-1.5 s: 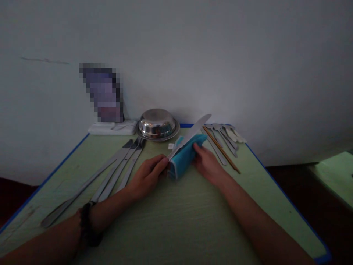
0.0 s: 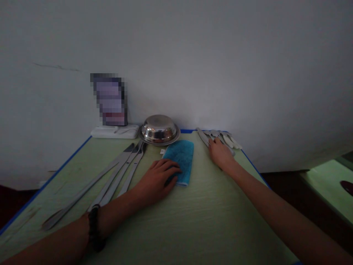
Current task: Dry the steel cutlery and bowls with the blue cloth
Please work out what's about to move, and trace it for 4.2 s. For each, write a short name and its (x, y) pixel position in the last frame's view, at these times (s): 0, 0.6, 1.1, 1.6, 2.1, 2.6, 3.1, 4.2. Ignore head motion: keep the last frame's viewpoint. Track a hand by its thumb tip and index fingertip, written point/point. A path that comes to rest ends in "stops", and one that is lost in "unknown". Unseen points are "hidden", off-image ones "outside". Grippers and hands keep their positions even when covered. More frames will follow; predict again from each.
blue cloth: (180, 160) (180, 160) (180, 160) (180, 160) (173, 165) (172, 166) (172, 167) (190, 160)
steel table knife: (94, 182) (94, 182) (94, 182) (94, 182) (87, 187) (80, 193) (90, 183) (165, 172)
left hand: (177, 178)/(183, 174) (176, 179)/(183, 173) (177, 178)/(183, 173) (177, 178)/(183, 174) (138, 161)/(132, 165) (106, 170)/(103, 171) (110, 170)/(99, 172) (173, 156)/(176, 160)
right hand: (211, 145)/(209, 142) (212, 146)/(208, 144) (211, 147)/(209, 143) (204, 150)/(201, 145) (182, 155)/(184, 151) (184, 156)/(184, 153) (185, 157)/(184, 153) (195, 152)/(200, 141)

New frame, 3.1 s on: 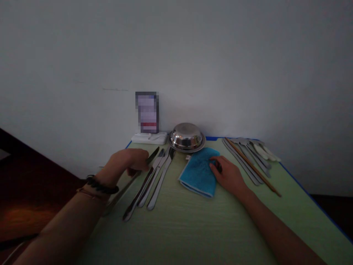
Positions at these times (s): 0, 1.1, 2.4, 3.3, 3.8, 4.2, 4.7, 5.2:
blue cloth: (199, 173) (219, 168) (239, 151) (220, 157) (224, 157) (213, 160) (238, 158) (241, 167)
steel table knife: (132, 180) (195, 178) (214, 173) (214, 177) (216, 177) (212, 178) (221, 178) (219, 178)
left hand: (147, 170)/(139, 171) (202, 162)/(204, 167) (208, 174)/(204, 188) (212, 186)/(204, 192) (212, 187)/(205, 194) (211, 184)/(204, 191) (214, 189)/(206, 196) (212, 183)/(207, 190)
right hand: (212, 164)/(210, 160) (223, 160)/(228, 148) (245, 146)/(240, 145) (228, 153)/(225, 154) (232, 152)/(230, 151) (222, 156)/(218, 157) (248, 149)/(242, 153) (247, 153)/(242, 169)

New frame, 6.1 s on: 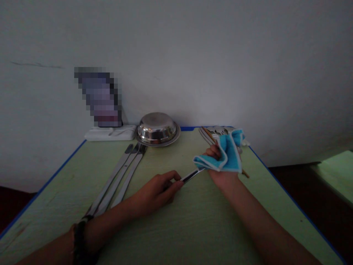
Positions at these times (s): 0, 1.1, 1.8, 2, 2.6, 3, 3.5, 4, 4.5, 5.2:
blue cloth: (225, 155) (212, 168) (227, 160) (220, 164) (215, 165) (215, 165) (215, 164) (216, 164) (236, 155) (226, 162)
left hand: (184, 184)/(180, 190) (184, 186)/(184, 190) (183, 185)/(180, 188) (183, 186)/(181, 189) (184, 188)/(184, 188) (184, 188)/(184, 188) (185, 188)/(185, 187) (184, 188)/(184, 187) (177, 186)/(180, 181) (181, 189)/(182, 192)
right hand: (228, 141)/(224, 155) (218, 148)/(213, 167) (233, 142)/(226, 158) (226, 145)/(219, 161) (219, 147)/(214, 164) (220, 147)/(215, 164) (219, 146)/(215, 163) (220, 146)/(217, 162) (243, 136)/(235, 151) (230, 143)/(223, 157)

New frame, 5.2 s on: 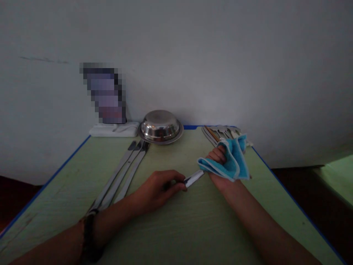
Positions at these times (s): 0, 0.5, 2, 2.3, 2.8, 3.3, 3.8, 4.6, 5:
blue cloth: (229, 160) (221, 163) (247, 145) (222, 157) (179, 177) stops
steel table knife: (199, 174) (197, 181) (193, 168) (166, 141) (205, 151) (219, 147) (213, 142) (214, 148) (214, 148)
steel table knife: (115, 173) (115, 173) (115, 173) (115, 173) (115, 173) (115, 173) (115, 173) (97, 188) (91, 187)
left hand: (183, 186)/(185, 189) (187, 195)/(180, 198) (172, 171)/(164, 187) (149, 145)/(143, 162) (181, 171)/(176, 182) (155, 157)/(152, 158) (129, 154)/(124, 153) (130, 158)/(124, 158) (121, 157)/(122, 158)
right hand: (234, 141)/(226, 156) (228, 145)/(220, 162) (259, 133)/(250, 138) unknown

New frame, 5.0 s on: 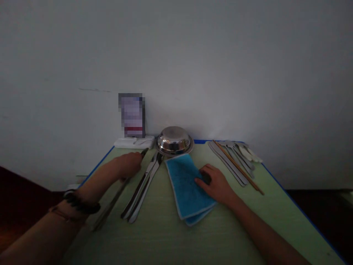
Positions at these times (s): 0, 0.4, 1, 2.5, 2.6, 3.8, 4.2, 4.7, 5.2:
blue cloth: (189, 188) (207, 178) (226, 156) (220, 167) (229, 175) (236, 173) (262, 170) (229, 184) (226, 174)
steel table knife: (119, 191) (151, 189) (174, 189) (206, 184) (211, 184) (215, 184) (222, 183) (217, 188) (217, 188)
left hand: (140, 167)/(140, 167) (177, 155)/(174, 164) (189, 164)/(187, 182) (200, 189)/(199, 204) (201, 191)/(200, 206) (201, 197)/(189, 210) (199, 194)/(190, 207) (203, 198)/(195, 212) (203, 201)/(190, 214)
right hand: (196, 179)/(199, 177) (219, 165)/(210, 162) (227, 163)/(228, 158) (224, 164)/(222, 166) (235, 160)/(233, 168) (242, 159)/(240, 169) (274, 156)/(268, 168) (237, 165)/(235, 178) (232, 161)/(230, 170)

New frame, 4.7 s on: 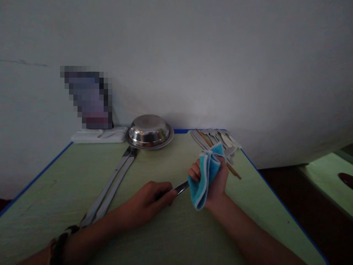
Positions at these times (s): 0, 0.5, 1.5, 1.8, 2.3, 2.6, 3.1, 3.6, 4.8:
blue cloth: (205, 175) (203, 165) (204, 151) (224, 154) (211, 157) (203, 159) (220, 150) (184, 166) (213, 147)
steel table knife: (189, 183) (188, 183) (186, 180) (192, 181) (182, 178) (186, 182) (189, 179) (178, 182) (186, 171)
left hand: (178, 193)/(170, 208) (178, 197)/(164, 212) (175, 195)/(162, 210) (175, 196)/(164, 211) (174, 194)/(169, 207) (175, 196)/(164, 210) (172, 193)/(161, 207) (173, 189)/(165, 203) (172, 190)/(168, 193)
right hand: (214, 155)/(211, 168) (210, 151)/(207, 160) (208, 148)/(207, 150) (227, 146)/(227, 154) unknown

